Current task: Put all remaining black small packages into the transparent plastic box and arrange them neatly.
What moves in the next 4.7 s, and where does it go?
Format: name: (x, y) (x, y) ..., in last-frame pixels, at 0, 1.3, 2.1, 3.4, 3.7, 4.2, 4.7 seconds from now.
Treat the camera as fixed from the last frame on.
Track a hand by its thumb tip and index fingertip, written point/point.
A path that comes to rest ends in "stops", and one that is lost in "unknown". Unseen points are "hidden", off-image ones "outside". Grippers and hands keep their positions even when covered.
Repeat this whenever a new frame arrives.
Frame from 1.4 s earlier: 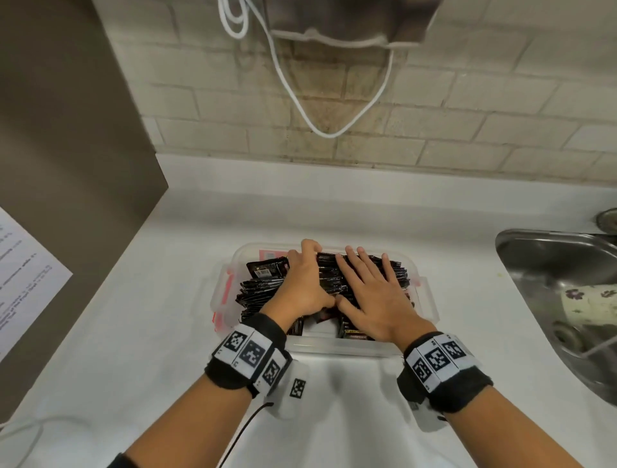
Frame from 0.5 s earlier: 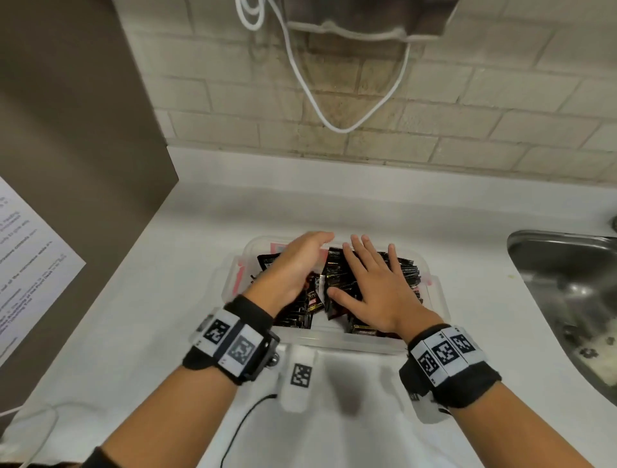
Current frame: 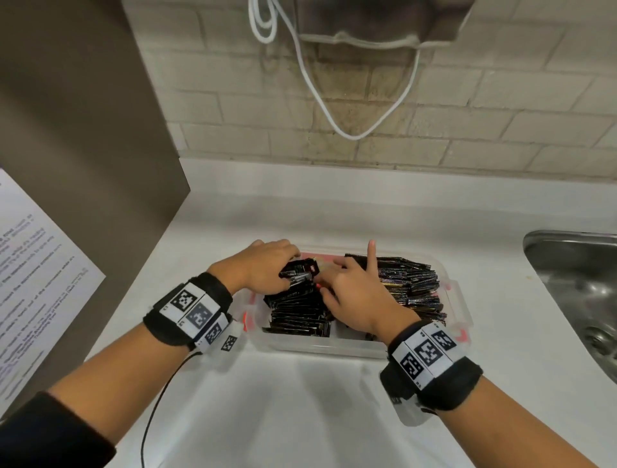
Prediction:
bunch of black sachets: (300, 271) (305, 259) (323, 236) (318, 220) (320, 210) (336, 201) (345, 205)
left hand: (289, 283)/(297, 260) (304, 275)/(303, 264) (327, 265)/(336, 241) (331, 226)/(322, 193) (330, 222)/(322, 177) (354, 212)/(340, 176) (330, 196)/(340, 203)
right hand: (322, 285)/(314, 281) (340, 266)/(325, 268) (321, 246)/(324, 232) (328, 225)/(343, 209) (307, 260)/(331, 180) (322, 239)/(345, 179) (327, 226)/(358, 186)

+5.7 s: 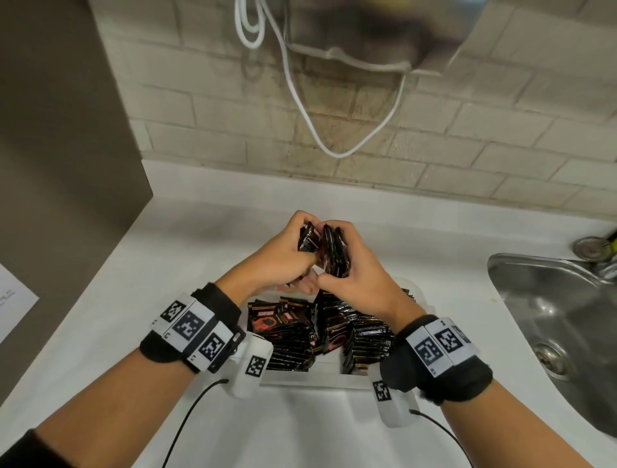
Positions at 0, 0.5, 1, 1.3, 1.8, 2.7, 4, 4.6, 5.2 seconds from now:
bunch of black sachets: (326, 248) (321, 259) (337, 285) (339, 294) (331, 304) hidden hidden hidden hidden
left hand: (310, 255)/(324, 229) (316, 270)/(343, 224) (342, 302)/(354, 270) (349, 320)/(352, 297) (315, 324)/(328, 293) (299, 339)/(317, 330) (324, 340)/(314, 325) (300, 312)/(313, 290) (309, 304)/(309, 289)
right hand: (313, 273)/(319, 227) (317, 289)/(311, 241) (336, 300)/(312, 285) (340, 320)/(327, 303) (338, 328)/(334, 305) (336, 337)/(326, 300) (328, 341)/(330, 305) (317, 325)/(326, 295) (325, 296)/(326, 283)

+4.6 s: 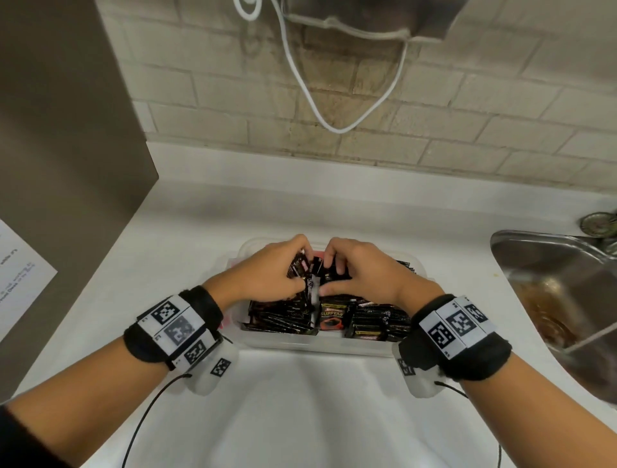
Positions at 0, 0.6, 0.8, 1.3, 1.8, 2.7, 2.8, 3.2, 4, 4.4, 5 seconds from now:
small bunch of black sachets: (304, 267) (309, 272) (318, 268) (335, 290) (337, 309) hidden hidden hidden hidden hidden hidden
stack of black and orange sachets: hidden hidden hidden hidden (282, 273) (300, 275) (298, 276) (297, 287) (299, 288) (297, 294) (294, 288)
left hand: (302, 283)/(314, 262) (310, 272)/(310, 259) (321, 267)/(322, 252) (332, 284)/(333, 249) (337, 318)/(327, 292) (282, 267)/(295, 252) (277, 273)/(293, 253) (295, 291)/(292, 281) (290, 304)/(316, 275) (284, 305)/(313, 282) (290, 273)/(316, 265)
right hand: (318, 294)/(327, 267) (326, 266)/(327, 253) (327, 263)/(329, 240) (343, 273)/(338, 266) (342, 310)/(340, 297) (323, 307)/(325, 267) stops

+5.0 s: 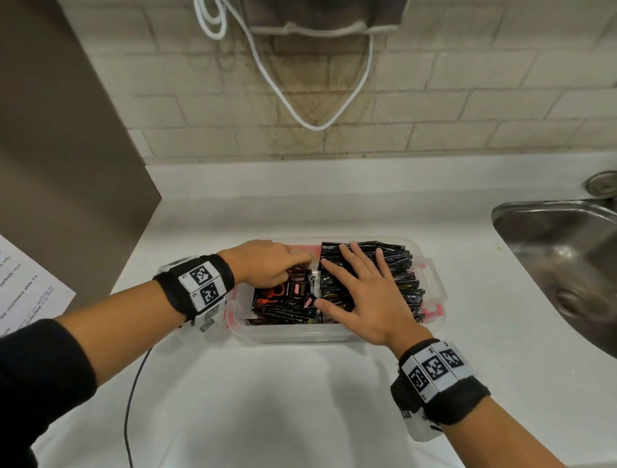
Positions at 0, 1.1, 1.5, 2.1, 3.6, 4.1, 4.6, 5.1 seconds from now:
stack of black and orange sachets: (292, 283) (358, 225) (365, 221) (370, 250) (314, 268) (342, 300) (342, 310) hidden
left hand: (288, 269)/(313, 259) (352, 251)/(371, 186) (371, 246)/(362, 180) (379, 278)/(387, 203) (315, 277)/(317, 258) (339, 312)/(341, 293) (338, 309)/(339, 305) (339, 313)/(337, 308)
right hand: (318, 299)/(321, 257) (351, 193)/(338, 193) (359, 201)/(341, 204) (352, 244)/(347, 233) (328, 309)/(321, 246) (352, 291)/(327, 246) (336, 296)/(327, 249) (329, 264)/(316, 245)

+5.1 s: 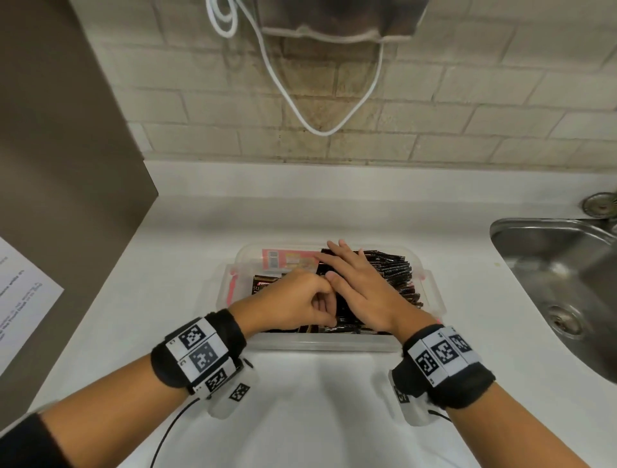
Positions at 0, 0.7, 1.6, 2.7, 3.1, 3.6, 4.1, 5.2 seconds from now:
black sachet: hidden hidden hidden hidden hidden (307, 283) (306, 267) (303, 263)
left hand: (337, 323)/(335, 318) (298, 294)/(316, 276) (281, 309)/(295, 297) (298, 292)/(312, 280) (290, 294)/(307, 284) (295, 271)/(303, 265) (296, 268)/(302, 253) (288, 248)/(295, 245)
right hand: (329, 273)/(316, 252) (310, 326)/(315, 259) (309, 327)/(316, 259) (310, 327)/(317, 260) (310, 328)/(317, 260) (310, 328)/(317, 257) (310, 327)/(318, 254) (301, 288)/(304, 260)

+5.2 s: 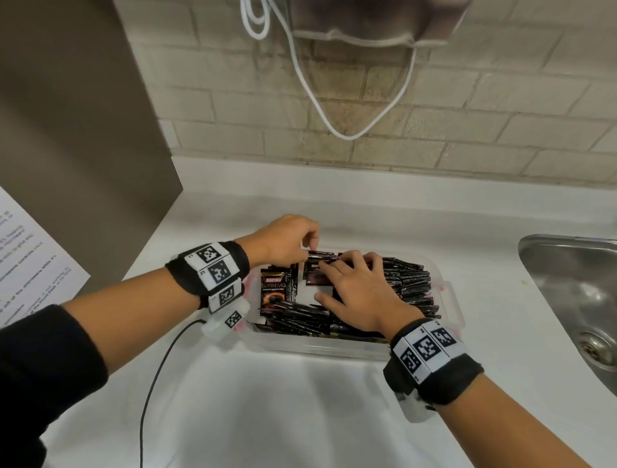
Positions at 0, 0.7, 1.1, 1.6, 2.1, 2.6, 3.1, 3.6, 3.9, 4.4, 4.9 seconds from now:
black sachet with orange cup print: (275, 288) (278, 294) (283, 297) (286, 294) (319, 271) (331, 273) (328, 273) hidden hidden hidden hidden
black and orange sachet: hidden hidden hidden hidden hidden hidden hidden hidden hidden (291, 307) (297, 293)
left hand: (305, 251)/(312, 248) (281, 282)/(304, 277) (283, 285)/(298, 278) (278, 296)/(303, 276) (310, 276)/(324, 256) (315, 267)/(335, 244) (317, 287)/(325, 254) (315, 281)/(312, 260) (311, 277)/(301, 285) (289, 312)/(308, 302) (291, 298)/(299, 293)
right hand: (315, 292)/(320, 264) (315, 292)/(321, 261) (319, 292)/(321, 260) (315, 299)/(320, 260) (320, 290)/(323, 259) (327, 276)/(337, 245) (328, 279)/(334, 252) (313, 293)/(323, 251) (315, 292)/(317, 253) (317, 295)/(314, 257) (323, 296)/(314, 256)

